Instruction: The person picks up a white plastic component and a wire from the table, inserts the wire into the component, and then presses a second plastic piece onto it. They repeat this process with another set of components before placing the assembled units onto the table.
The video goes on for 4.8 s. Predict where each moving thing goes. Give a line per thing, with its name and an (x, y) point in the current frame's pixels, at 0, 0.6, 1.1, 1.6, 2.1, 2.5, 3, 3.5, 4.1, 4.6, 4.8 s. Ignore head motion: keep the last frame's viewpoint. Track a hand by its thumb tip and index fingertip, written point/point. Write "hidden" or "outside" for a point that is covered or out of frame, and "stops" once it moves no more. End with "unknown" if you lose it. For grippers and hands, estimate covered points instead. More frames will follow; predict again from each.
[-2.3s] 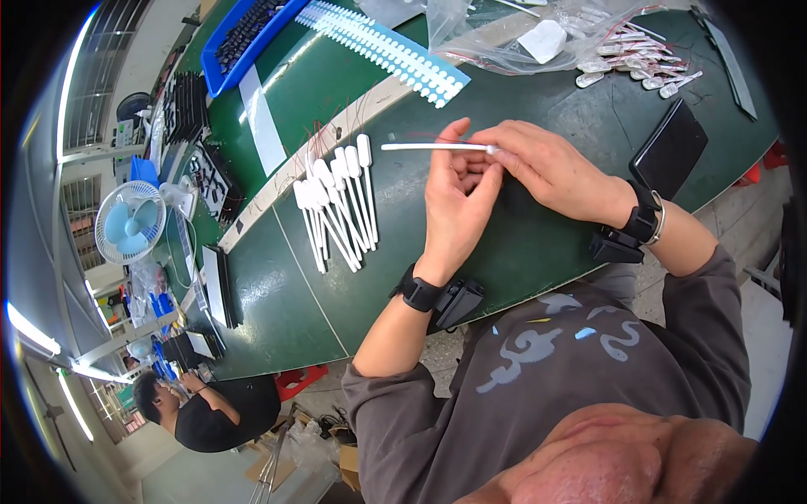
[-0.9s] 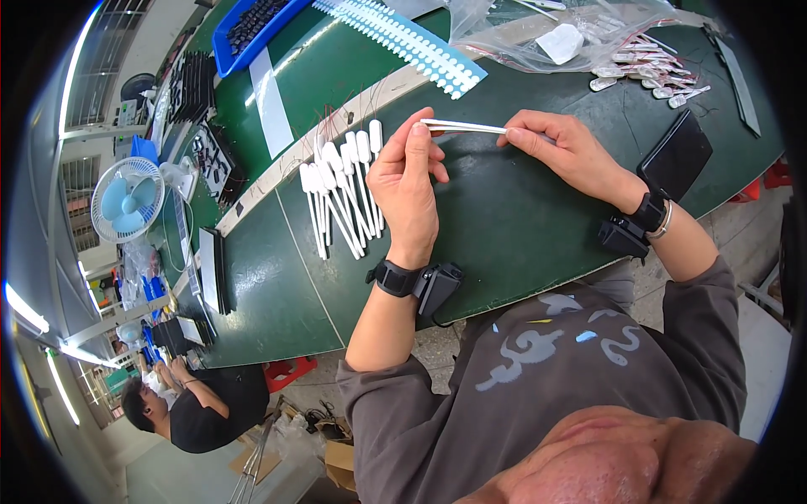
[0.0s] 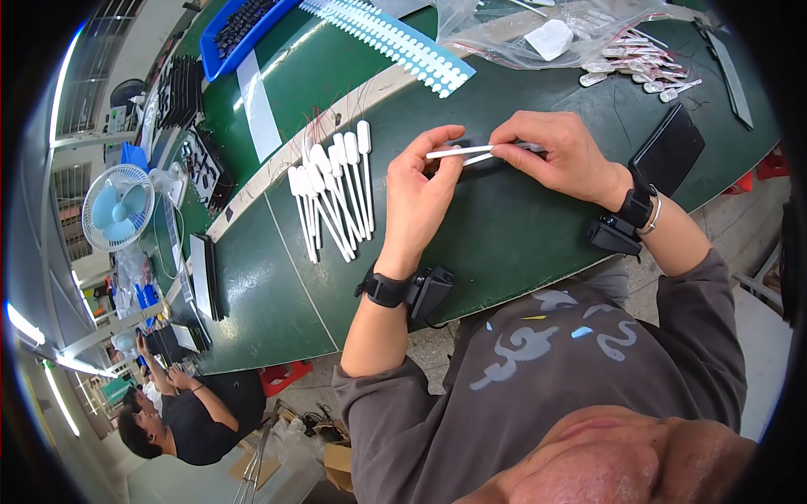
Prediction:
white plastic paddle-shaped assembly with wire: (479, 152) (480, 167) (483, 133) (487, 137) (478, 141) (479, 139) (483, 130) (490, 142) (493, 148) (490, 143) (489, 142)
left hand: (455, 155)/(458, 134) (465, 169)/(474, 146) (444, 142)/(414, 104) (435, 141)/(394, 103) (433, 141)/(391, 102) (430, 143)/(391, 100) (439, 141)/(430, 117) (462, 156)/(457, 139) (470, 168)/(458, 151) (460, 151)/(460, 130) (457, 150)/(457, 122)
right hand: (502, 150)/(503, 143) (503, 165)/(500, 159) (506, 138)/(490, 132) (522, 133)/(484, 110) (506, 137)/(490, 143) (505, 138)/(502, 155) (515, 131)/(504, 124) (512, 144)/(502, 132) (515, 147)/(507, 136) stops

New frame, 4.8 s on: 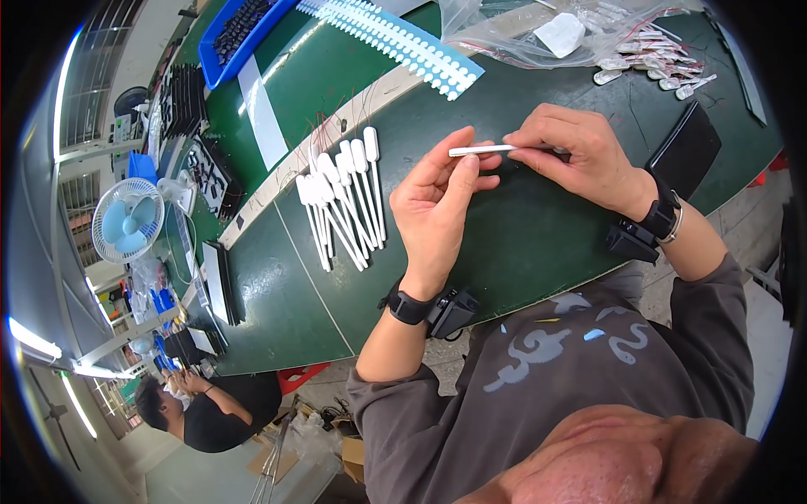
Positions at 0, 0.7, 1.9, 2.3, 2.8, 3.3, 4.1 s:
white plastic paddle-shaped assembly with wire: (501, 149) (503, 155) (509, 160) (512, 180) (499, 143) (500, 161) (441, 187)
left hand: (468, 158)/(467, 128) (471, 165)/(464, 135) (483, 179)/(475, 177) (507, 184)/(501, 182) (427, 140)/(440, 159) (450, 156)/(455, 173) (417, 220)/(414, 203)
right hand: (524, 153)/(518, 145) (526, 161)/(519, 154) (532, 166)/(527, 155) (528, 184)/(521, 170) (536, 144)/(524, 138) (534, 170)/(535, 174) (534, 144)/(513, 136)

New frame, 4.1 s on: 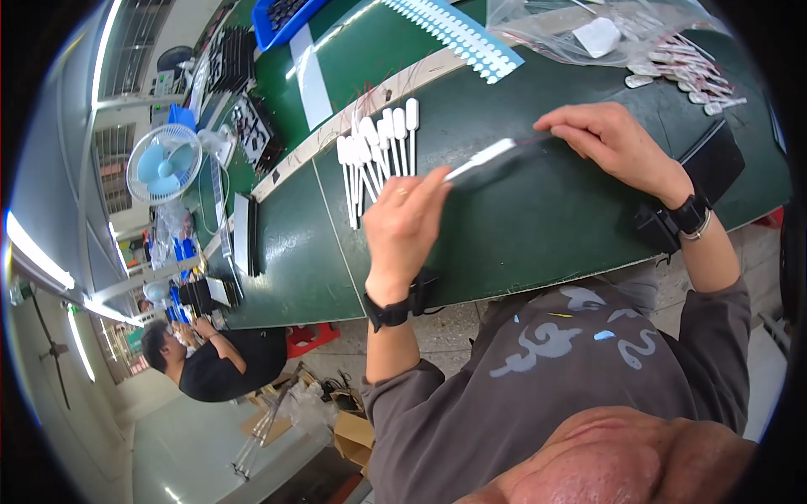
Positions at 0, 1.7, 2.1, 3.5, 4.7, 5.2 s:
white plastic component with red wire: hidden hidden hidden (635, 41) (581, 110) (584, 114)
left hand: (448, 189)/(447, 172) (637, 117)/(629, 108) (652, 63)/(645, 56) (606, 46)/(593, 35) (568, 130)/(570, 130) (547, 112)/(547, 108)

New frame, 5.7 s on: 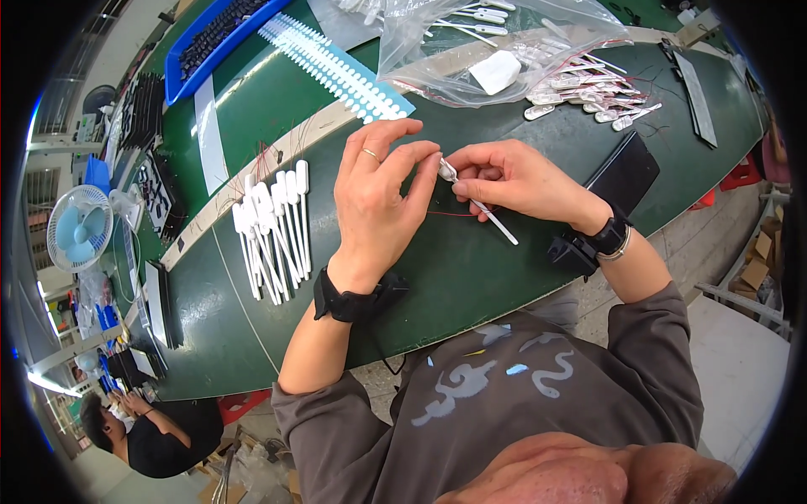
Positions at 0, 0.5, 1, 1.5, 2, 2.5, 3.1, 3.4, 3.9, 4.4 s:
white plastic component with red wire: (477, 200) (476, 196) (482, 185) (477, 178) (489, 136) (475, 154) (478, 162) (456, 151) (449, 160) (444, 165)
left hand: (428, 160)/(431, 150) (429, 158)/(426, 147) (428, 158)/(427, 143) (401, 147)/(401, 133) (453, 187)/(447, 175) (429, 141)/(435, 133) (402, 152)/(401, 134) (408, 161)/(410, 146) (407, 164)/(413, 146) (400, 155)/(406, 139)
right hand: (458, 189)/(442, 177) (461, 186)/(444, 181) (460, 173)/(447, 179) (463, 169)/(448, 177) (483, 111)/(457, 117) (466, 129)/(444, 135) (461, 147)/(441, 154) (457, 154)/(440, 159) (456, 161)/(436, 167) (453, 167)/(438, 177)

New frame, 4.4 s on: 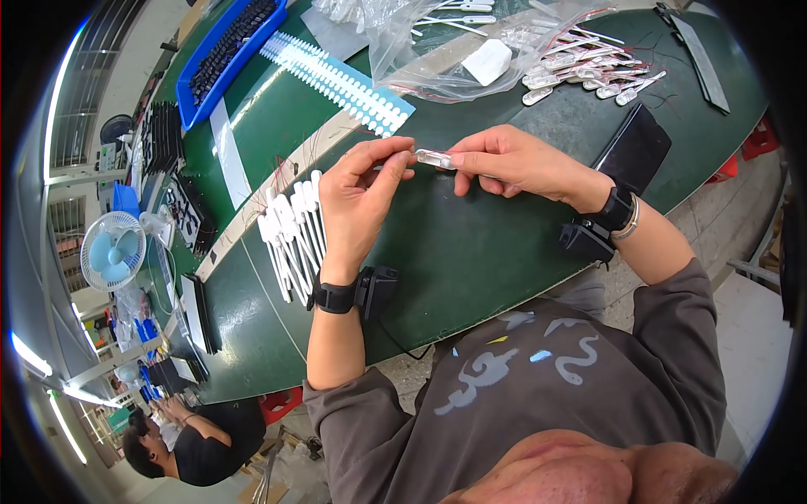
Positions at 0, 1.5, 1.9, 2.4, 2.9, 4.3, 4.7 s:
white plastic component with red wire: (446, 161) (437, 145) (437, 148) (451, 158) (448, 152) stops
left hand: (402, 156)/(407, 140) (402, 168)/(400, 153) (400, 167)/(398, 151) (440, 183)/(443, 160) (424, 170)/(422, 150) (431, 162)/(429, 154) (427, 164)/(430, 155)
right hand: (455, 162)/(444, 173) (485, 135)/(475, 133) (488, 135)/(487, 133) (456, 167)/(445, 153) (462, 152)/(465, 157) (461, 152)/(454, 151) (461, 149)/(456, 157)

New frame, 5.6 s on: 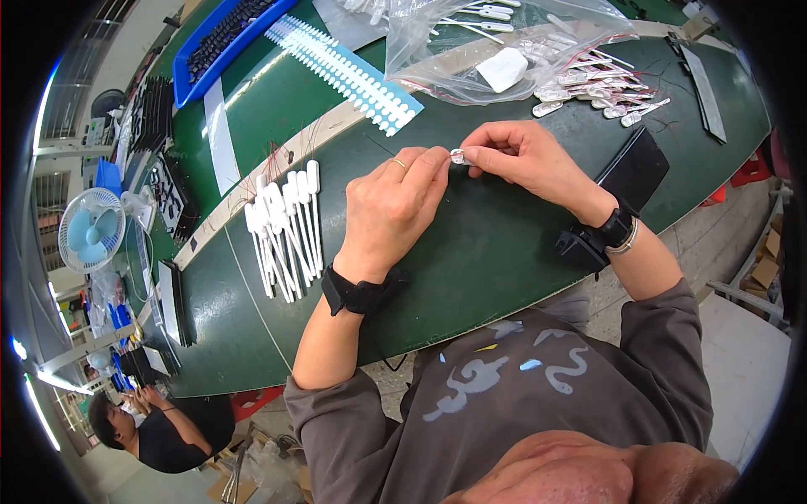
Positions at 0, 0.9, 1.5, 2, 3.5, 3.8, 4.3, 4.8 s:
white plastic component with red wire: (460, 156) (490, 115) (474, 125) (524, 124) (502, 103) (503, 102) (523, 114) (516, 118)
left hand: (437, 165)/(441, 159) (388, 133)/(348, 96) (451, 105)/(450, 100) (520, 160)/(520, 156) (511, 152)/(519, 148) (505, 156)/(521, 160) (482, 144)/(482, 129) (486, 156)/(483, 121)
right hand: (470, 152)/(463, 158) (493, 112)/(484, 120) (486, 120)/(476, 129) (531, 68)/(498, 73) (547, 61)/(532, 62) (546, 60)/(533, 58) (543, 62)/(525, 57) (544, 70)/(523, 59)

